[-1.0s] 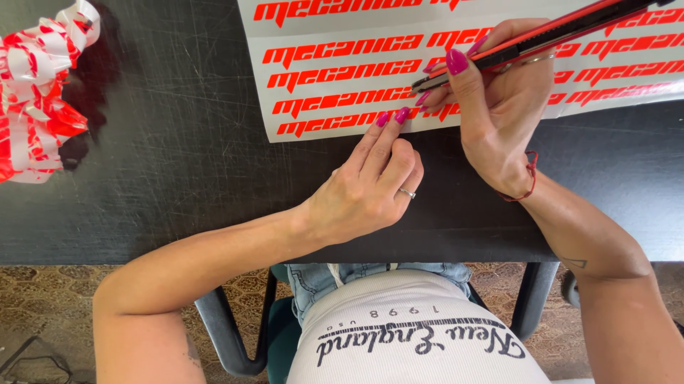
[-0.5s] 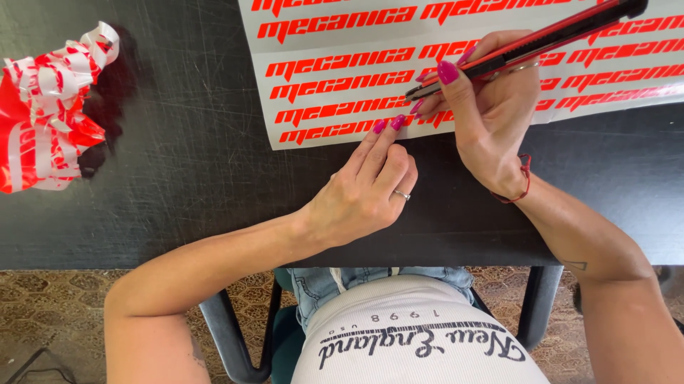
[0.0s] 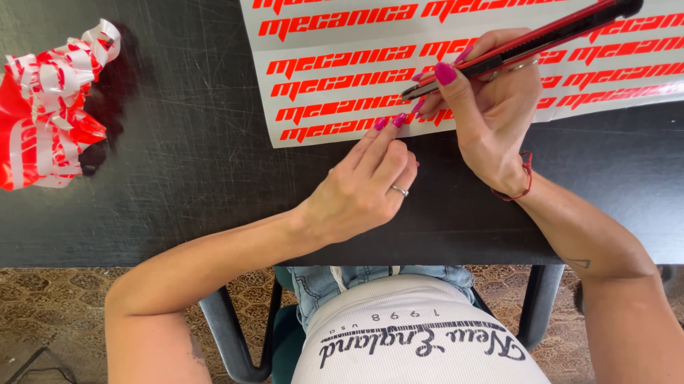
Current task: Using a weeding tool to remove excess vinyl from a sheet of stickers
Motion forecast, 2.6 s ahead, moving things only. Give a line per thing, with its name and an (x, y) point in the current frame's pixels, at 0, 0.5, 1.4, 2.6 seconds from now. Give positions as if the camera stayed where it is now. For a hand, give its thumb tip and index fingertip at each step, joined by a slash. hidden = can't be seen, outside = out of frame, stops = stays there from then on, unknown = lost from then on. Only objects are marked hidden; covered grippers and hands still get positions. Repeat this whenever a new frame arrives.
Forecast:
red and black craft knife: (520, 49) (541, 45) (499, 43) (485, 45)
left hand: (410, 154)/(404, 153) (396, 151)/(410, 131) (406, 164)/(406, 157) (392, 161)/(397, 154)
right hand: (441, 63)/(469, 60) (462, 55)/(490, 50) (419, 65)/(447, 54) (408, 67)/(430, 65)

